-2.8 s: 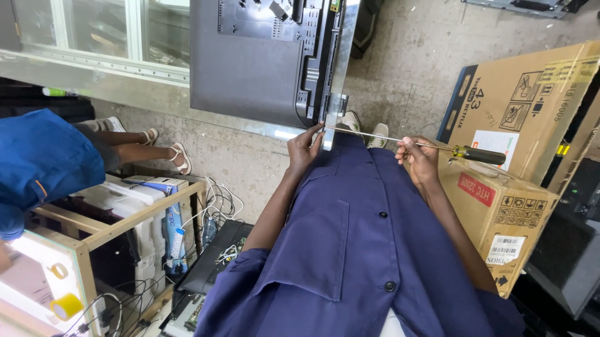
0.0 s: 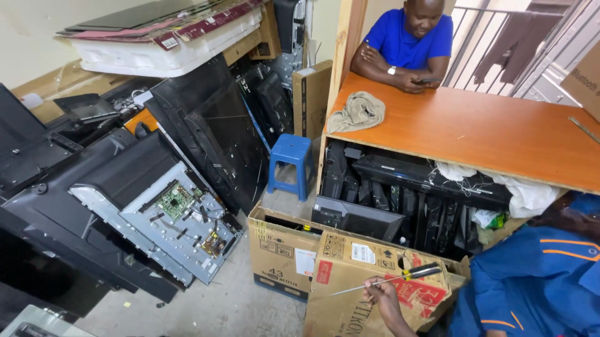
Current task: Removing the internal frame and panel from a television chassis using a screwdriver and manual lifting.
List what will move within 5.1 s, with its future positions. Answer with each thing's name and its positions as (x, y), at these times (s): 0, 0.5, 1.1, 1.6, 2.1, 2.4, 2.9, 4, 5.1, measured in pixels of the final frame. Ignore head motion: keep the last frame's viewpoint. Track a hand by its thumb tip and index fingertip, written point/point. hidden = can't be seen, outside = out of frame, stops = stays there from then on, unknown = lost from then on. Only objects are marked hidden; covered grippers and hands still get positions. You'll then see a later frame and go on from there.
screwdriver with black and yellow handle: (398, 277) (388, 227) (310, 251) (182, 308) (67, 320) (49, 330) (57, 329) (46, 202) (28, 237)
long thin black frame strip: outside outside outside outside outside outside outside (87, 251) (35, 262)
right hand: (366, 284)/(363, 286) (365, 219)/(354, 223) (298, 245)/(289, 253) (167, 318)/(178, 330) outside/(76, 330) outside/(59, 331) outside/(67, 331) (41, 212)/(48, 213) (12, 241)/(15, 239)

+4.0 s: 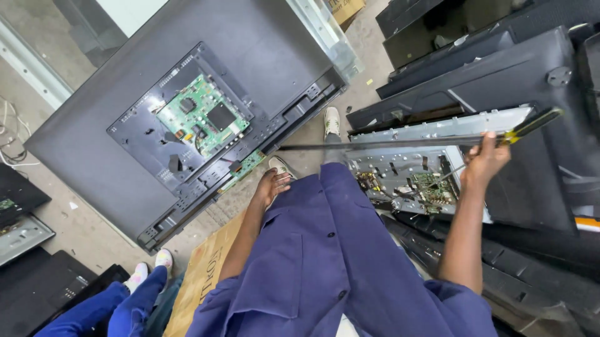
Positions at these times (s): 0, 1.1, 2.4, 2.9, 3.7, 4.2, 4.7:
screwdriver with black and yellow handle: (502, 142) (501, 31) (391, 57) (358, 72) (298, 99) (221, 79) (227, 163)
long thin black frame strip: (403, 144) (461, 28) hidden hidden hidden hidden hidden
left hand: (277, 171)/(280, 168) (309, 156)/(309, 152) (268, 173)/(268, 165) (163, 271)/(158, 275) (177, 250)/(148, 259) (207, 202)/(195, 193) (218, 190)/(208, 183)
right hand: (490, 131)/(484, 135) (509, 12)/(511, 14) (387, 51)/(379, 51) unknown

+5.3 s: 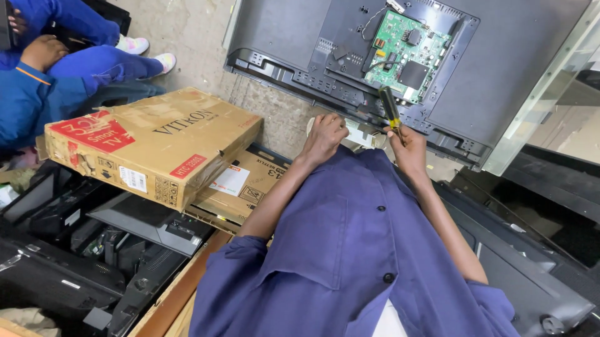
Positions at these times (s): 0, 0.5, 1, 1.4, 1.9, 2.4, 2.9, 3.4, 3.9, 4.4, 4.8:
screwdriver with black and yellow handle: (397, 129) (485, 161) (486, 183) (491, 196) (570, 235) outside outside outside (553, 130) (541, 132) (492, 151)
flat-screen television: (398, 61) (398, 61) (398, 54) (378, 57) (352, 45) outside outside (408, 3) (396, 13) (396, 10) (378, 3)
left hand: (342, 134)/(342, 136) (273, 101)/(271, 94) (258, 79)/(255, 83) (241, 91)/(235, 98) (131, 13)/(133, 26) outside outside (367, 57)/(358, 16) (324, 89)/(302, 68) (309, 106)/(314, 95) (277, 92)/(282, 83)
right hand: (391, 134)/(386, 129) (483, 156)/(473, 151) (491, 174)/(480, 174) (496, 184)/(494, 180) (545, 214)/(573, 206) outside outside (585, 104)/(577, 116) (530, 121)/(525, 130) (519, 127)/(512, 135) (485, 149)/(477, 155)

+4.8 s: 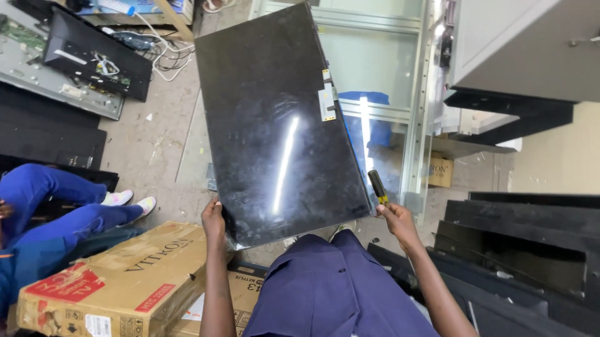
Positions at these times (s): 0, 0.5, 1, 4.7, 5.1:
screwdriver with black and yellow handle: (385, 205) (422, 204) (435, 155) hidden hidden
left hand: (219, 203)/(223, 196) (224, 218)/(233, 227) (219, 240)/(229, 244) outside outside
right hand: (380, 205)/(377, 211) (419, 200)/(421, 186) (440, 161)/(435, 153) (134, 215)/(128, 212) outside

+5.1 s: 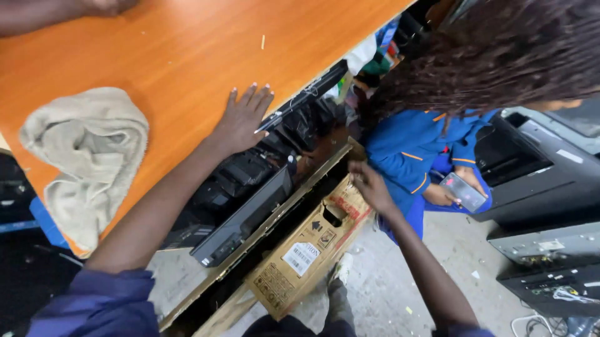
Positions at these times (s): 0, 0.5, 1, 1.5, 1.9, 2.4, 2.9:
thin dark flat prying card: hidden hidden hidden hidden hidden (350, 108) (414, 296)
left hand: (264, 134)/(270, 94) (260, 106)/(264, 79) (262, 112)/(264, 88) (265, 111)/(267, 88) (267, 107)/(270, 85) (257, 119)/(265, 88) (342, 257)/(354, 245)
right hand: (349, 176)/(349, 165) (351, 76)/(350, 77) (347, 73)/(345, 74) (354, 62)/(352, 61) (356, 76)/(354, 74) (355, 134)/(357, 130) outside

